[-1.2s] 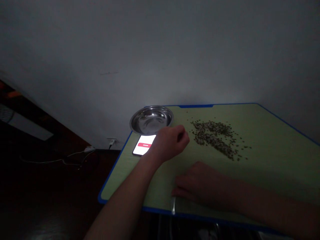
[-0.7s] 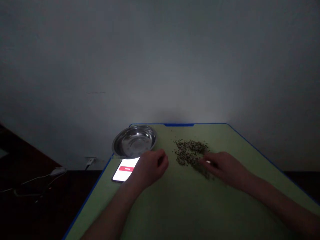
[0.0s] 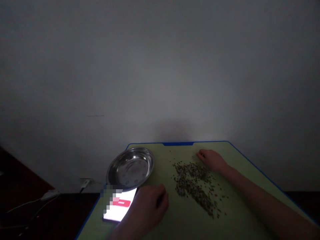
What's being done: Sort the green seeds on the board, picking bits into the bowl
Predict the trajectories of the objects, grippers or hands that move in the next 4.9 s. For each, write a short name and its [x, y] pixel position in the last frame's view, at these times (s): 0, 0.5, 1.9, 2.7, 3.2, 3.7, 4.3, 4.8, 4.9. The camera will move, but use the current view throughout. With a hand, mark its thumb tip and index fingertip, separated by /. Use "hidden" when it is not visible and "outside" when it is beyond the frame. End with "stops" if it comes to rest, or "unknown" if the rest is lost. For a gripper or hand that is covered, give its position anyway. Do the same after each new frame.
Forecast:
clear plastic scraper: [202, 162] [194, 176] [212, 235] [222, 237] outside outside outside outside outside
pile of green seeds: [194, 184] [194, 187] [195, 206] [196, 197] stops
left hand: [163, 195]/[160, 207] [164, 197]/[160, 207] [167, 197]/[162, 208] [169, 198]/[163, 208] [169, 198]/[164, 208] [170, 199]/[164, 208] [171, 199]/[166, 209] stops
right hand: [197, 158]/[197, 154] [187, 172]/[187, 167] [199, 222]/[211, 229] [214, 220]/[222, 231] [214, 236]/outside [206, 229]/outside outside outside outside

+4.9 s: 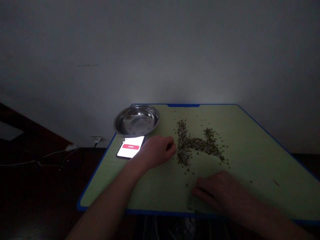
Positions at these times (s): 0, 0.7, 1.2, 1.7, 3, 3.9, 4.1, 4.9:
clear plastic scraper: [203, 204] [197, 197] [205, 164] [215, 141] [195, 151] [215, 166] [217, 173] [206, 174]
pile of green seeds: [197, 144] [197, 144] [197, 144] [197, 144] [192, 158] [194, 153] stops
right hand: [193, 188]/[202, 198] [193, 182]/[199, 191] [199, 153]/[205, 159] [210, 131]/[215, 139] [187, 141]/[193, 146] [205, 156]/[214, 164] [209, 165]/[219, 171] [200, 163]/[208, 171]

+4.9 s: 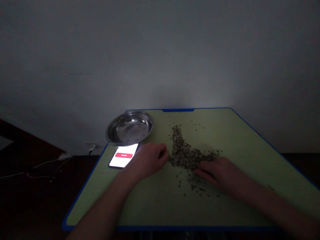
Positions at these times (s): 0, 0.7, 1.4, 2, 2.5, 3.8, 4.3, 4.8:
clear plastic scraper: [202, 181] [207, 183] [199, 187] [185, 211] [192, 199] [224, 194] [211, 203] [192, 205]
right hand: [196, 170]/[204, 177] [200, 172]/[208, 179] [191, 174]/[199, 181] [176, 194]/[185, 198] [186, 184]/[196, 192] [221, 178]/[225, 190] [211, 187]/[212, 193] [193, 188]/[195, 196]

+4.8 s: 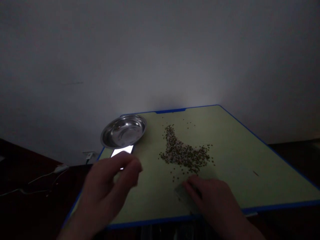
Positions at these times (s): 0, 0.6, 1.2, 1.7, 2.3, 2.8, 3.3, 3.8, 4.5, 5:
clear plastic scraper: [187, 198] [181, 210] [186, 197] [179, 177] [182, 136] [190, 116] [180, 123] [168, 131] [180, 139] [208, 130]
pile of green seeds: [183, 153] [183, 153] [183, 153] [180, 151] [184, 137] [180, 135] [180, 135] [182, 138] [183, 151] [185, 147]
left hand: [131, 171]/[133, 177] [165, 144]/[159, 152] [159, 147]/[151, 157] [157, 151]/[152, 159] [157, 153]/[153, 161] [156, 155]/[154, 163] [158, 159]/[157, 166] [157, 155]/[154, 163] [157, 152]/[152, 160] [157, 152]/[154, 160]
right hand: [187, 182]/[190, 190] [176, 197]/[183, 202] [181, 187]/[191, 195] [175, 166]/[182, 170] [177, 131]/[180, 129] [187, 115]/[188, 112] unknown

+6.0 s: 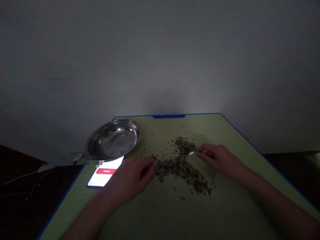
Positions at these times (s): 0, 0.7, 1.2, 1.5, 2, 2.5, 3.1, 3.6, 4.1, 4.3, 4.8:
clear plastic scraper: [200, 161] [224, 184] [214, 187] [207, 189] [209, 189] [212, 213] [209, 202] [207, 201] [200, 196] [199, 195] [196, 194]
right hand: [197, 154]/[198, 158] [221, 175]/[226, 184] [211, 179]/[211, 184] [201, 184]/[205, 190] [206, 186]/[212, 193] [209, 205]/[216, 219] [207, 192]/[210, 203] [205, 194]/[207, 205] [200, 191]/[200, 198] [198, 187]/[199, 193] [192, 183]/[195, 188]

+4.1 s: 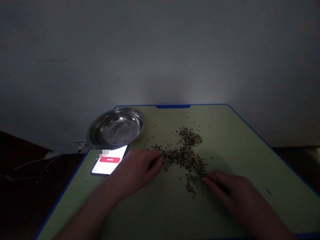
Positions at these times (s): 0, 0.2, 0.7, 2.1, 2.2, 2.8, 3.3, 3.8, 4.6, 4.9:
clear plastic scraper: [205, 185] [203, 184] [201, 183] [203, 202] [199, 201] [197, 198] [201, 194] [198, 196] [173, 178] [175, 194]
pile of green seeds: [186, 157] [186, 157] [185, 156] [185, 157] [185, 157] [185, 157] [185, 157] [185, 157] [184, 151] [182, 154]
right hand: [206, 180]/[204, 187] [203, 177]/[203, 182] [197, 173]/[200, 177] [201, 195]/[204, 200] [198, 195]/[200, 199] [193, 192]/[198, 197] [199, 186]/[203, 193] [195, 188]/[200, 195] [167, 170]/[172, 169] [168, 188]/[175, 184]

